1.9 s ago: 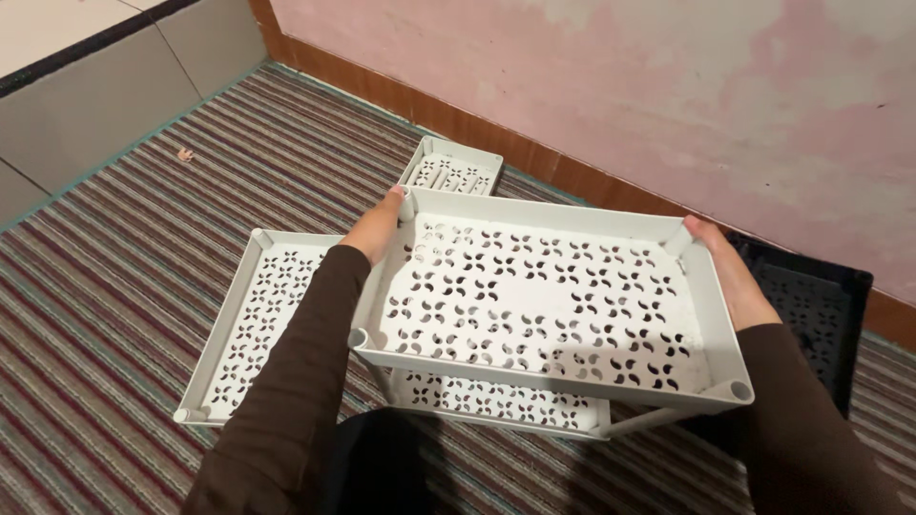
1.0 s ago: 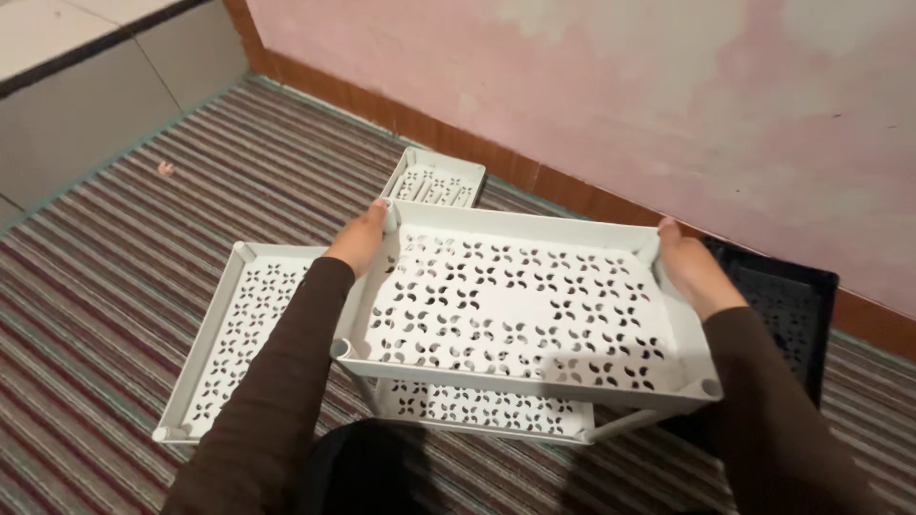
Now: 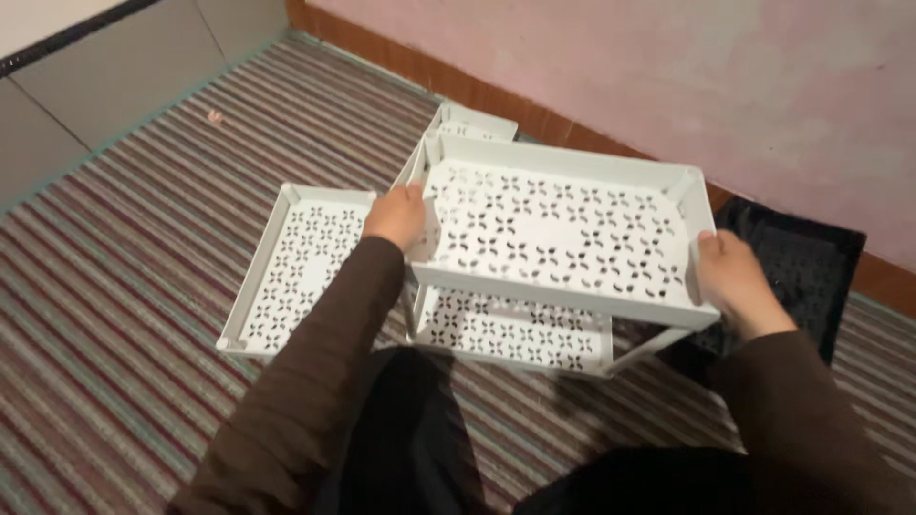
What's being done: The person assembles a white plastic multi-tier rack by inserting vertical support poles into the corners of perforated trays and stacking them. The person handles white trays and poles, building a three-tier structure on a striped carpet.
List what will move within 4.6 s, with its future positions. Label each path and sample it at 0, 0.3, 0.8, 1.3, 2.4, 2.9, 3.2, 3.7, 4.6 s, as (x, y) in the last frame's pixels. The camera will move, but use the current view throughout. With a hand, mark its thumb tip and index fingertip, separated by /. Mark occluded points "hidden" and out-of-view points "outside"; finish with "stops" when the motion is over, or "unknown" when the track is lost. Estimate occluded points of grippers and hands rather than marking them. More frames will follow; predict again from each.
white two-tier plastic rack: (544, 257) (560, 232) (546, 239) (541, 254) (569, 239) stops
empty white perforated tray: (303, 272) (303, 272) (303, 272) (303, 272) (292, 264) (293, 256) (295, 261) (276, 248) (260, 284)
white perforated tray with poles: (469, 129) (469, 129) (469, 129) (469, 129) (469, 129) (425, 142) (429, 142) (347, 91) (163, 227)
left hand: (413, 181)/(409, 197) (429, 154)/(424, 170) (429, 160)/(421, 174) (405, 176)/(406, 197) (343, 277)/(340, 272) (366, 243)/(367, 240) (377, 249)/(377, 247) (333, 216)/(341, 223) (137, 217)/(164, 216)
right hand: (703, 230)/(699, 243) (725, 202)/(715, 220) (705, 204)/(718, 206) (663, 208)/(666, 182) (362, 248)/(371, 233) (449, 213)/(449, 224) (454, 213)/(454, 208) (407, 192)/(402, 185) (431, 238)/(427, 253)

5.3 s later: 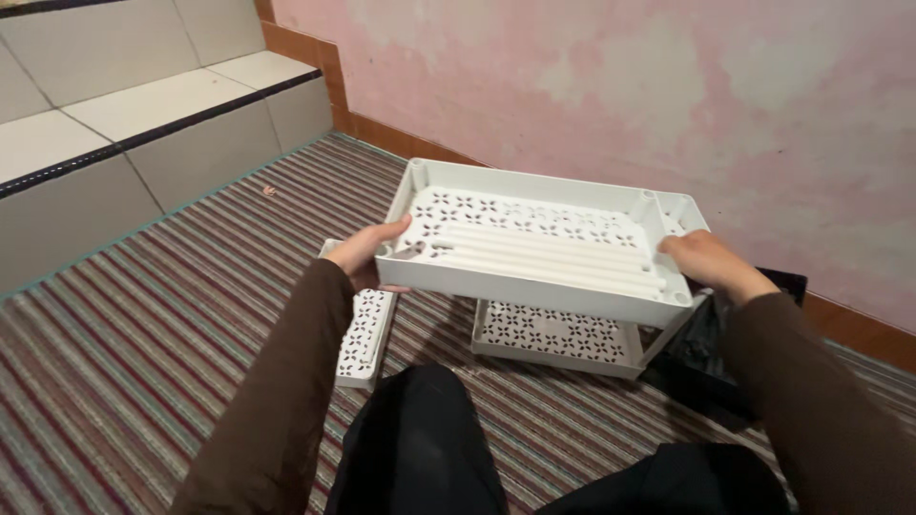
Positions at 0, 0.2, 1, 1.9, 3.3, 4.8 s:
white perforated tray with poles: (530, 240) (572, 251) (562, 214) (537, 208) (532, 215) (514, 209)
white plastic pole: hidden hidden (567, 179) (736, 125) (860, 200) (743, 209)
left hand: (404, 217)/(415, 237) (437, 242)/(450, 247) (442, 240)/(451, 241) (433, 234)/(445, 229) (436, 236)/(446, 233) (405, 238)/(414, 237)
right hand: (668, 244)/(671, 260) (705, 262)/(710, 275) (603, 210)/(592, 196) (716, 199)/(714, 191) (750, 266)/(763, 256) (538, 243)/(535, 229)

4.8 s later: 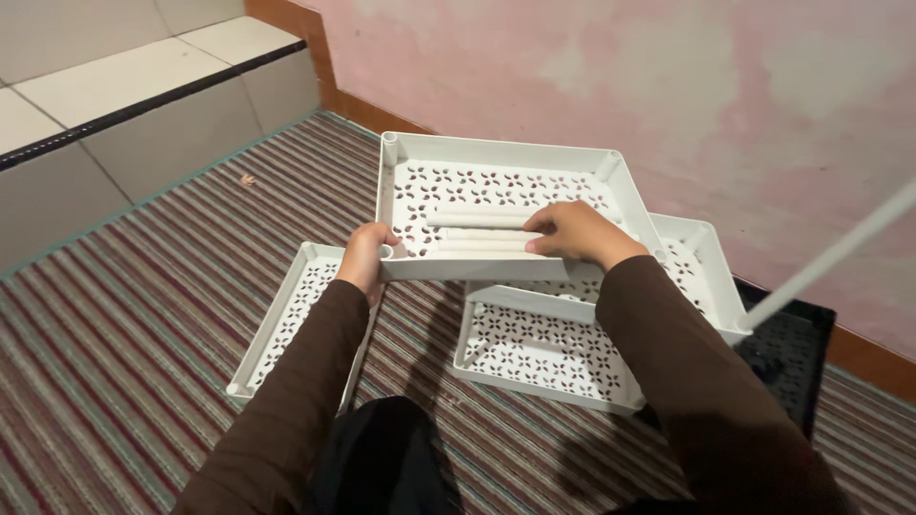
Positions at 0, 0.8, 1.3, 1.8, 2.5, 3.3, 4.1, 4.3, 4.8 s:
white perforated tray with poles: (508, 207) (400, 194) (349, 185) (352, 178) (379, 175) (459, 187) (336, 194) (326, 199) (332, 191)
white plastic pole: (508, 220) (532, 101) (530, 147) (505, 165) (499, 173) stops
white plastic pole: hidden hidden hidden hidden hidden (478, 198) (557, 87) (545, 99) (515, 106)
left hand: (389, 234)/(399, 232) (289, 239)/(307, 231) (246, 237)/(263, 229) (252, 232)/(271, 222) (284, 223)/(301, 217) (348, 223)/(353, 217) (228, 247)/(246, 238) stops
right hand: (533, 246)/(531, 229) (529, 106)/(525, 99) (529, 158)/(524, 150) (497, 174)/(499, 170) (491, 188)/(493, 185) (481, 208)/(474, 194) (535, 97)/(541, 94) (523, 119)/(533, 114) (500, 135)/(506, 131)

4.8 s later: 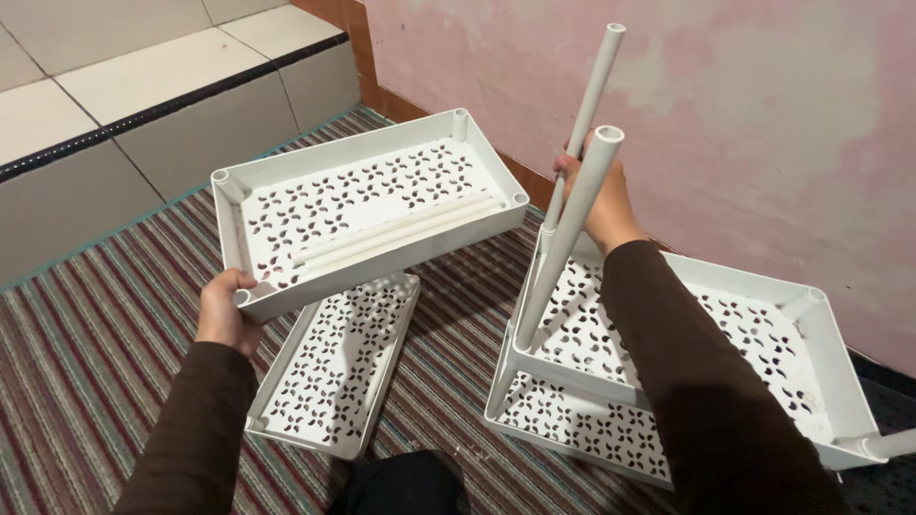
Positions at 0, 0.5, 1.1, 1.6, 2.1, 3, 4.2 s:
white perforated tray with poles: (365, 212) (373, 219) (417, 223) (391, 216) (389, 218) (400, 223) (616, 65)
white plastic pole: (584, 126) (574, 135) (583, 107) stops
white plastic pole: hidden hidden (452, 240) (586, 138) (849, 211) (902, 230) outside
left hand: (246, 277)/(266, 264) (243, 277)/(267, 267) (280, 278)/(304, 263) (276, 263)/(291, 266) (279, 272)/(294, 267) (292, 294)/(297, 276) (455, 119)/(483, 98)
right hand: (562, 158)/(568, 154) (561, 153)/(586, 141) (515, 253)/(512, 232) (653, 207)/(655, 196) outside outside outside

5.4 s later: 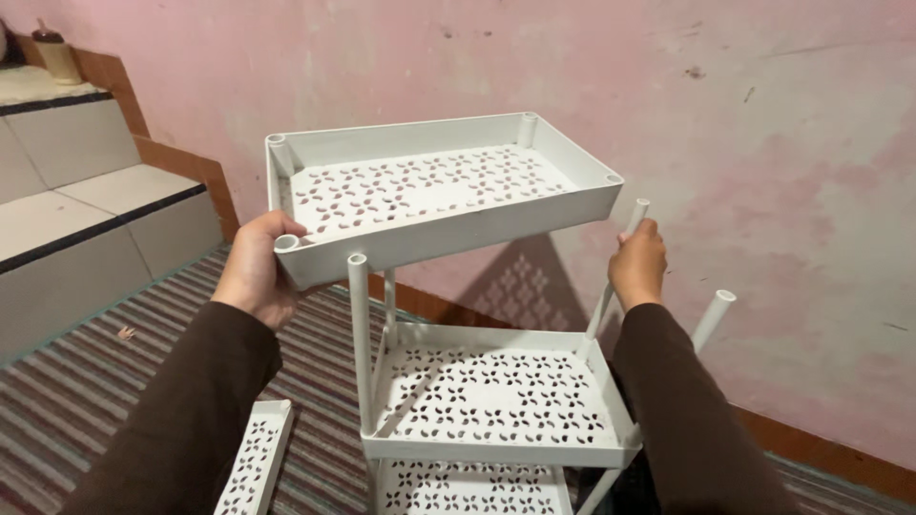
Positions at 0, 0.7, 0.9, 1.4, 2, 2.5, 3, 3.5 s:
white perforated tray with poles: (437, 193) (427, 195) (409, 171) (416, 195) (425, 155) (428, 152) (444, 166) (444, 167)
white plastic pole: (615, 272) (612, 271) (598, 265) (545, 273) (604, 219) (564, 262) hidden hidden
left hand: (295, 226)/(322, 219) (264, 214)/(291, 211) (237, 205)/(258, 206) (252, 205)/(267, 214) (227, 167)/(253, 172) (244, 170)/(268, 173) (275, 179)/(301, 180) (254, 190)/(284, 182)
right hand: (623, 239)/(636, 234) (619, 244)/(635, 237) (593, 253)/(606, 251) (541, 226)/(589, 199) (599, 205)/(613, 185) (579, 222)/(586, 205) (604, 215)/(611, 208) (599, 236)/(607, 224)

